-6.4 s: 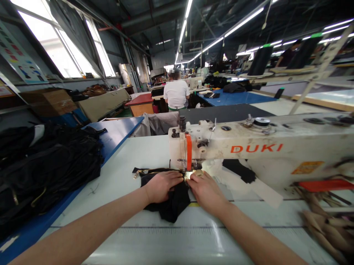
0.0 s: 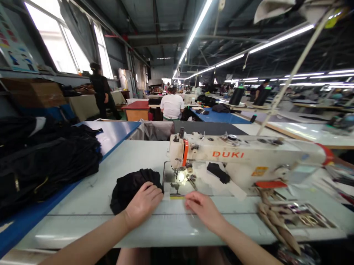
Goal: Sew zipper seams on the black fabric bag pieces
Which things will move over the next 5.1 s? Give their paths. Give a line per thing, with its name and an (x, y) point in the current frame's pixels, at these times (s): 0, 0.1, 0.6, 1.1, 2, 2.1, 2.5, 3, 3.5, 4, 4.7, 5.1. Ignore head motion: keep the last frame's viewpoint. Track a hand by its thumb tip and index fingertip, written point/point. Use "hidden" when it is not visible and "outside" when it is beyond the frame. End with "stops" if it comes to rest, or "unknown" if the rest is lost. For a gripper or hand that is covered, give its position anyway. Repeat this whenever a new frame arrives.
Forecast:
black fabric bag piece with zipper and white label: (134, 190) (135, 189) (146, 181) (146, 181) (145, 181) (145, 181) (145, 181) (144, 180) stops
small black fabric tab: hidden hidden hidden hidden hidden hidden hidden hidden hidden (224, 177) (218, 179) (178, 187)
left hand: (160, 197)/(164, 197) (160, 195)/(165, 195) (169, 190)/(171, 193) (166, 190)/(171, 191) (165, 190)/(170, 191) (165, 190)/(170, 192) (165, 189)/(170, 191) (165, 189)/(169, 191) (165, 189)/(169, 191) (165, 189)/(170, 191) (164, 189)/(169, 190) (161, 185)/(166, 185)
right hand: (187, 200)/(185, 200) (203, 198)/(199, 198) (222, 182)/(218, 179) (222, 177)/(220, 175) (224, 172)/(220, 167) (224, 172)/(219, 168) (228, 173)/(220, 167) (218, 171)/(221, 174) (222, 164)/(225, 167) (225, 167)/(224, 165) (217, 176)/(218, 180) (184, 188)/(183, 191)

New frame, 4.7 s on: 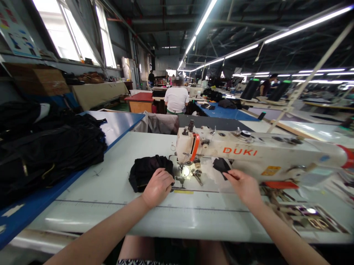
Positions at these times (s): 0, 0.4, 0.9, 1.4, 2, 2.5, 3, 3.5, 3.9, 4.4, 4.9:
black fabric bag piece with zipper and white label: (150, 172) (149, 172) (148, 172) (153, 172) (154, 170) (154, 171) (154, 169) (155, 168) (158, 164) (158, 165) (158, 162)
small black fabric tab: (226, 176) (183, 181) (178, 182) (180, 181) (181, 180) (181, 181) (181, 180) (182, 176) (182, 172) (182, 173) hidden
left hand: (170, 183)/(175, 184) (167, 179)/(172, 179) (168, 178)/(172, 179) (176, 181)/(176, 183) (178, 181)/(176, 182) (178, 182)/(176, 184) (176, 183)/(175, 185) (177, 180)/(176, 180) (179, 175)/(178, 176) (179, 175)/(178, 176) (179, 172)/(180, 172)
right hand: (225, 173)/(226, 177) (190, 183)/(188, 186) (189, 189)/(185, 178) (186, 190)/(182, 190) (187, 190)/(181, 188) (189, 186)/(184, 187) (186, 185)/(182, 185) (186, 180)/(183, 181) (187, 176)/(184, 178) stops

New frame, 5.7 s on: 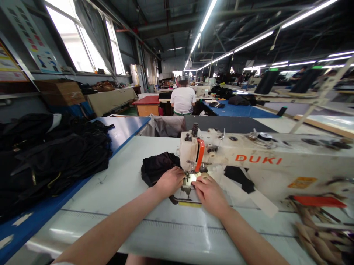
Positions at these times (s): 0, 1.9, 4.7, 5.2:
black fabric bag piece with zipper and white label: (161, 169) outside (139, 264) (135, 255)
left hand: (184, 179)/(186, 179) outside (131, 242)/(130, 256) (124, 240)/(126, 245)

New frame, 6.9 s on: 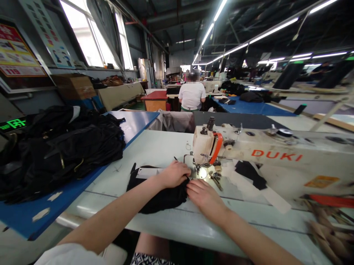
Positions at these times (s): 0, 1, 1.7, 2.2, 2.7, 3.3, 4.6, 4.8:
black fabric bag piece with zipper and white label: (159, 189) (167, 183) (172, 178) stops
left hand: (186, 177)/(188, 178) (191, 170)/(189, 169) (194, 169)/(195, 166) (195, 168)/(196, 167) (193, 170)/(195, 170) (193, 184)/(197, 183) (190, 169)/(193, 169) (188, 171)/(191, 172)
right hand: (188, 194)/(185, 194) (199, 190)/(191, 186) (202, 186)/(199, 187) (202, 185)/(199, 186) (204, 184)/(200, 184) (205, 187)/(201, 191) (204, 190)/(196, 186) (204, 190)/(197, 188)

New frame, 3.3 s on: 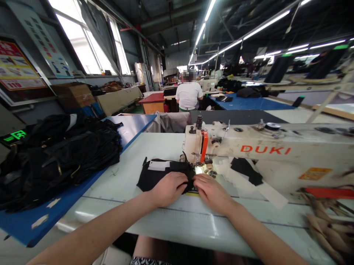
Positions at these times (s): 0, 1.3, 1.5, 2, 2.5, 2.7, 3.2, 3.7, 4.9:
left hand: (186, 184)/(191, 182) (185, 169)/(188, 169) (183, 171)/(186, 171) (188, 175)/(190, 173) (190, 178)/(192, 176) (191, 179)/(192, 178) (192, 178)/(190, 179) (191, 176)/(189, 177) (191, 179)/(196, 179)
right hand: (199, 186)/(195, 190) (198, 189)/(190, 185) (198, 189)/(191, 187) (199, 190)/(191, 188) (198, 193)/(193, 191) (199, 194)/(194, 193) (199, 194)/(192, 190) (199, 194)/(191, 189) (200, 179)/(196, 179)

